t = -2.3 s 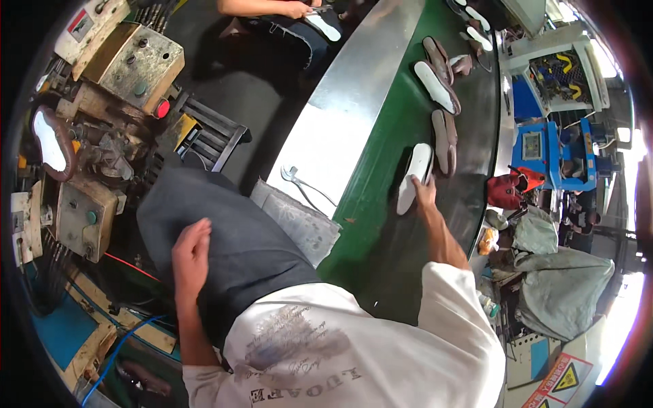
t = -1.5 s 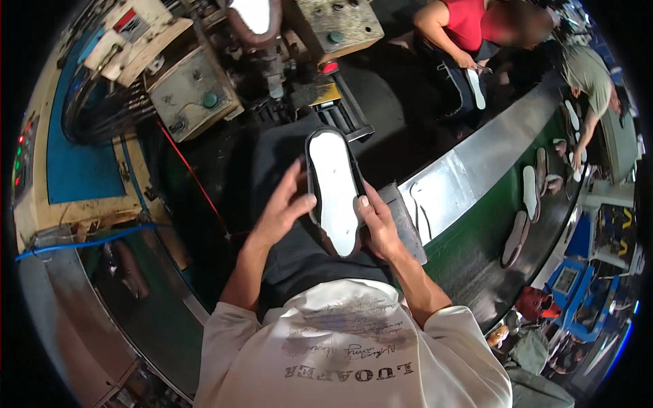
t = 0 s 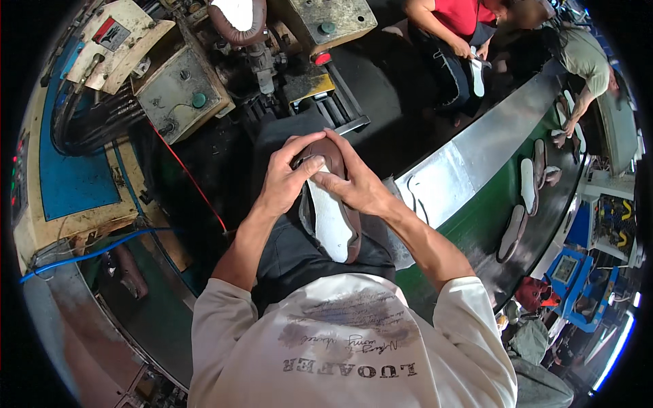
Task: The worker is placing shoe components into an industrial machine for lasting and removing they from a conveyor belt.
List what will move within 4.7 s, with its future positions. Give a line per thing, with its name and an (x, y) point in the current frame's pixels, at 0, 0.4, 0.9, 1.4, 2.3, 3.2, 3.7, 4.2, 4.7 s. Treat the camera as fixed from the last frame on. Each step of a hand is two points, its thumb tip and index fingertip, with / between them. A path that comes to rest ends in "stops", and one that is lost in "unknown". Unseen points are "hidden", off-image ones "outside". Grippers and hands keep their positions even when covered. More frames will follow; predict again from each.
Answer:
brown shoe with white insole: (238, 14) (238, 14) (238, 14) (238, 14) (238, 14) (205, 100) (188, 152) (247, 192) (247, 183)
brown shoe with white insole: (331, 199) (343, 199) (340, 201) (339, 181) (356, 160) outside outside (251, 9) (249, 20)
left hand: (321, 160)/(324, 138) (319, 166)/(322, 143) (337, 178)/(319, 151) (327, 217)/(329, 190) (255, 85)/(268, 88) (155, 132)/(203, 106) (150, 190)/(204, 141) (227, 207)/(244, 192) (231, 195)/(240, 186)
right hand: (319, 180)/(326, 133) (337, 166)/(337, 138) (338, 168)/(345, 144) (342, 246)/(332, 207) (362, 224)/(352, 194) (236, 30)/outside (217, 49)/(211, 17) (271, 72)/(279, 47) (252, 69)/(261, 51)

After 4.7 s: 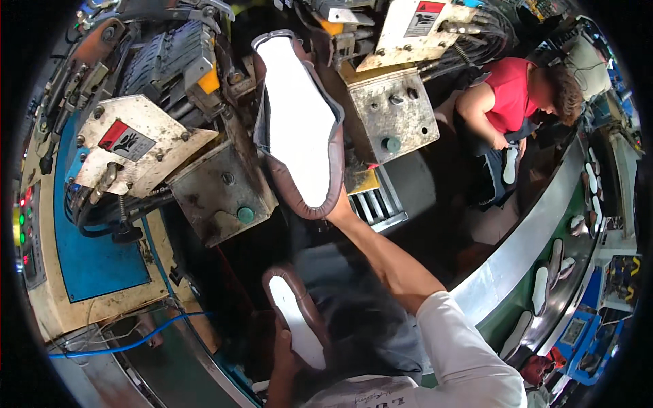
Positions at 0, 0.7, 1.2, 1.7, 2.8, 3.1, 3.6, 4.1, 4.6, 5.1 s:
brown shoe with white insole: (297, 317) (294, 322) (312, 324) (330, 290) (328, 348) (251, 368) (149, 352) stops
brown shoe with white insole: (300, 124) (285, 126) (285, 112) (257, 46) stops
brown shoe with white insole: (518, 333) (518, 333) (518, 333) (518, 333) (518, 333) (515, 335) (509, 339) (504, 342) (499, 345) (470, 355)
left hand: (283, 331)/(284, 308) (285, 333)/(284, 307) (301, 335)/(299, 305) (320, 304)/(311, 272) (333, 365)/(298, 321) (259, 370)/(234, 353) (197, 327)/(186, 316) (318, 293)/(325, 283) (336, 305)/(342, 296) (439, 361)/(448, 333)
right hand: (302, 192)/(312, 167) (325, 193)/(345, 133) (280, 184)/(268, 130) (243, 100)/(235, 57) (327, 307)/(331, 271) (351, 315)/(349, 297) (391, 310)/(387, 297) (485, 358)/(495, 358) (491, 344)/(503, 342) (464, 362)/(466, 349)

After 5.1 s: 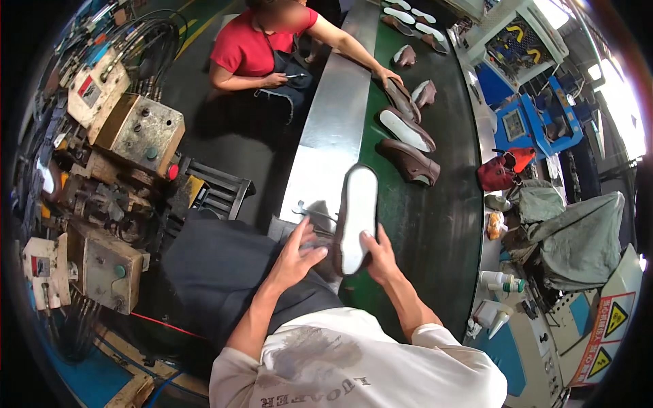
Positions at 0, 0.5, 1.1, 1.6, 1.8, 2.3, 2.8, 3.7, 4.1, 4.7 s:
brown shoe with white insole: (45, 175) (45, 175) (45, 175) (45, 175) (45, 175) (45, 175) (45, 175) (45, 175) (77, 190) (58, 179)
brown shoe with white insole: (356, 219) (202, 278) (176, 321) (167, 316) (179, 305) (203, 282) (212, 275) (198, 268) (164, 205) (45, 182)
left hand: (318, 250)/(306, 221) (230, 289)/(217, 264) (188, 271)/(178, 249) (185, 279)/(180, 253) (192, 264)/(184, 243) (209, 253)/(199, 239) (246, 287)/(225, 270) (184, 246)/(186, 240) (75, 209)/(83, 195) (87, 323)/(97, 272)
right hand: (364, 231)/(364, 220) (249, 251)/(242, 240) (204, 284)/(190, 240) (204, 283)/(180, 240) (204, 277)/(186, 238) (208, 249)/(202, 227) (261, 289)/(248, 248) (274, 289)/(246, 285) (238, 245)/(210, 225) (99, 212)/(79, 194)

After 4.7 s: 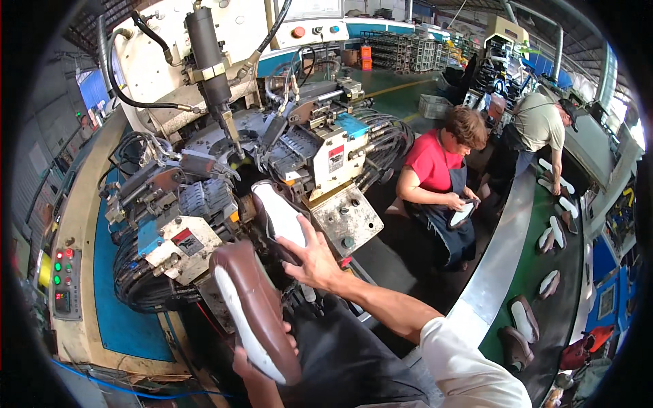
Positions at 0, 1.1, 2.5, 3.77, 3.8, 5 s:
brown shoe with white insole: (279, 219) (258, 198) hidden (260, 197) stops
brown shoe with white insole: (279, 219) (258, 198) hidden (260, 197) stops
brown shoe with white insole: (515, 348) (515, 348) (515, 348) hidden hidden (498, 374)
left hand: (227, 345)/(261, 312) (273, 351)/(290, 330) (321, 395)/(286, 371) outside outside (329, 355)/(329, 345)
right hand: (290, 268)/(279, 239) (255, 232)/(248, 204) (324, 375)/(315, 365) (319, 403)/(313, 392) (322, 400)/(317, 390) (491, 376)/(510, 368)

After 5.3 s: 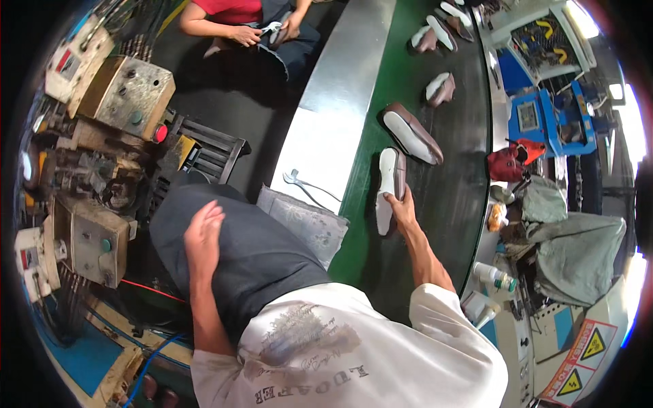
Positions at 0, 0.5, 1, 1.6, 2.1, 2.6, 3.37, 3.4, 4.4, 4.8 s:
brown shoe with white insole: (29, 167) (29, 167) (29, 167) (29, 167) (29, 167) (29, 167) (57, 184) (57, 180) (86, 317) (82, 281)
brown shoe with white insole: (29, 167) (29, 167) (29, 167) (29, 167) (29, 167) (29, 167) (57, 183) (58, 179) (107, 308) (109, 274)
brown shoe with white insole: (391, 190) (175, 278) (150, 312) (168, 286) (184, 271) (176, 260) (113, 184) (96, 179) (33, 199) hidden
left hand: (215, 221)/(212, 204) (178, 215)/(166, 195) (152, 248)/(151, 226) (166, 246)/(163, 223) (181, 233)/(174, 215) (172, 222)/(161, 213) (53, 192)/(61, 175) (53, 189)/(60, 174) (131, 334)/(119, 295) (131, 306)/(118, 273)
right hand: (383, 196)/(401, 183) (230, 256)/(229, 216) (172, 258)/(165, 214) (178, 240)/(175, 206) (191, 220)/(191, 202) (249, 285)/(214, 269) (187, 227)/(161, 205) (171, 221)/(143, 200) (80, 212)/(55, 198) (53, 193)/(35, 178)

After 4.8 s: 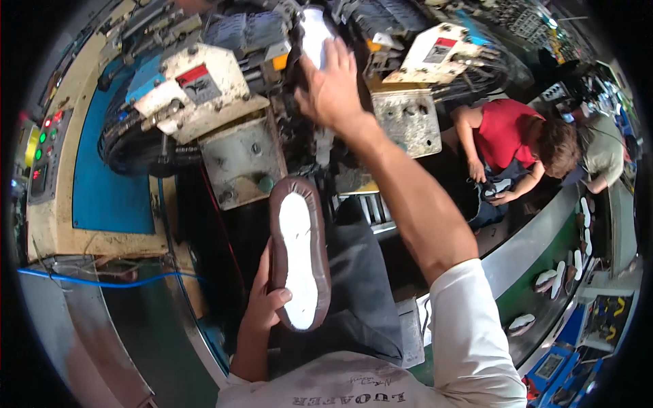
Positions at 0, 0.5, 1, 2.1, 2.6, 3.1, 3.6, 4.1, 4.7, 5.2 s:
brown shoe with white insole: (299, 253) (308, 235) (324, 286) hidden hidden hidden hidden hidden hidden hidden
brown shoe with white insole: (299, 253) (308, 234) (319, 266) (133, 299) stops
brown shoe with white insole: (317, 46) (317, 45) hidden hidden (333, 47) stops
brown shoe with white insole: (485, 342) (485, 342) (485, 342) (485, 342) (473, 345) (455, 347) (436, 322) (377, 337) (382, 349) (385, 349)
left hand: (289, 297)/(280, 237) (310, 271)/(279, 219) (330, 305)/(293, 253) (178, 282)/(174, 269) (282, 273)/(284, 259) (411, 329)/(419, 307) (405, 323)/(412, 299) (350, 331)/(362, 305) (373, 301)/(368, 272) (360, 296)/(362, 273)
right hand: (298, 91)/(301, 49) (298, 68)/(303, 28) (319, 258)/(330, 220) (393, 302)/(388, 294) (464, 361)/(488, 354) (450, 350)/(456, 344) (430, 317)/(425, 304) (391, 335)/(387, 325) (365, 312)/(386, 275) (390, 321)/(392, 275)

